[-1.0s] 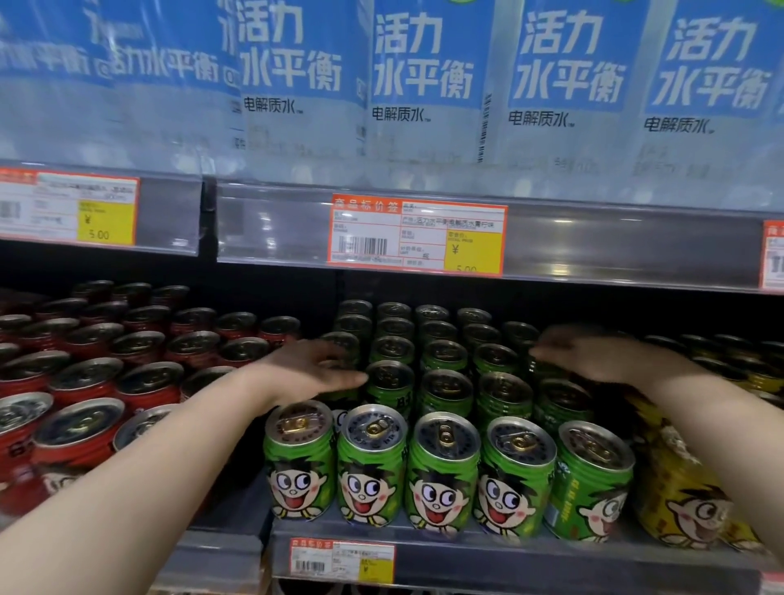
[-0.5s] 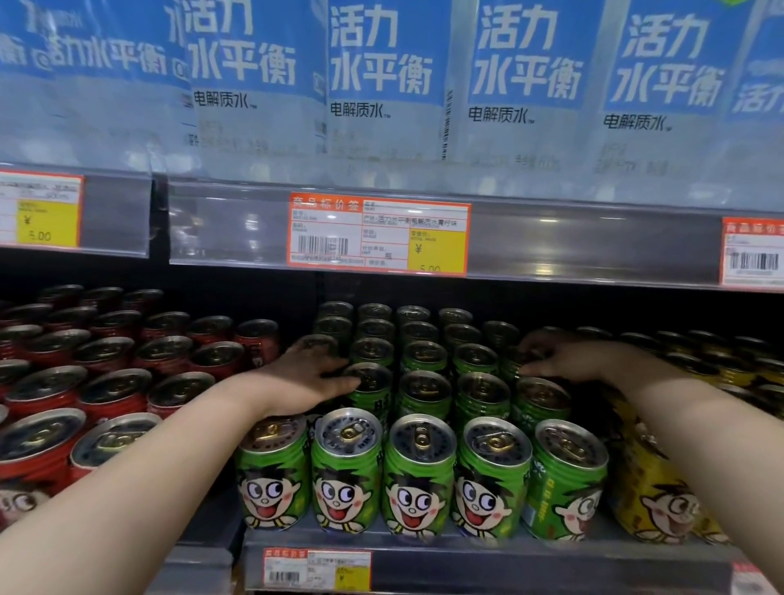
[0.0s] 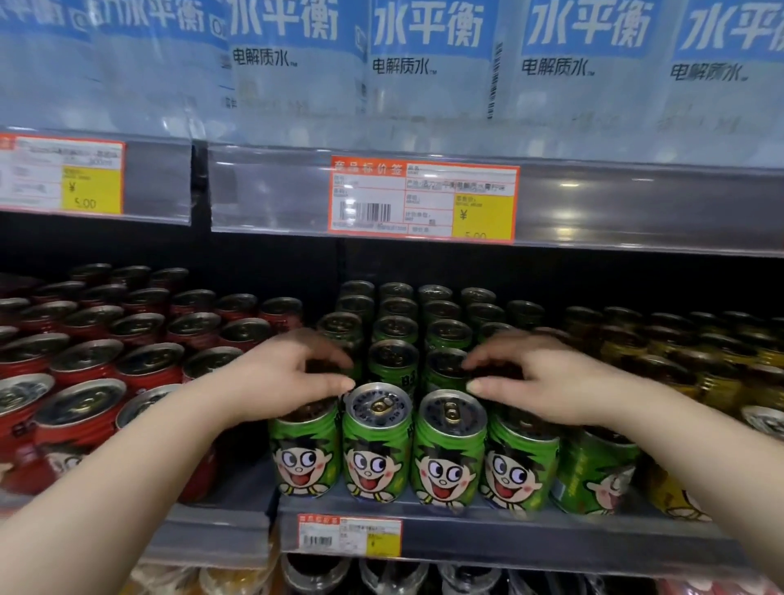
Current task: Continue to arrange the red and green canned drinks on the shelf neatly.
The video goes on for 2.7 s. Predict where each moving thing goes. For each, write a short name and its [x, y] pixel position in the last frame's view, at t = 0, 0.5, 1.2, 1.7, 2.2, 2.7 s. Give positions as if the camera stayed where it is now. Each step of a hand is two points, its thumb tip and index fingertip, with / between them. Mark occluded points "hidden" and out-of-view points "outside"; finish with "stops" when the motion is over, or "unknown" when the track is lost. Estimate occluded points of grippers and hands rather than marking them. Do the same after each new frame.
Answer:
green cartoon-face can: [305, 448] [306, 447] [297, 426] [297, 426] [297, 426] [312, 445]
left hand: [358, 373]/[363, 357] [337, 451]/[362, 367] [540, 456]/[546, 380] [502, 474]/[519, 372] [441, 461]/[446, 350] [337, 448]/[352, 358]
right hand: [461, 384]/[449, 361] [428, 406]/[416, 367] [577, 468]/[557, 391] [502, 463]/[489, 376] [483, 436]/[473, 375] [351, 453]/[353, 371]

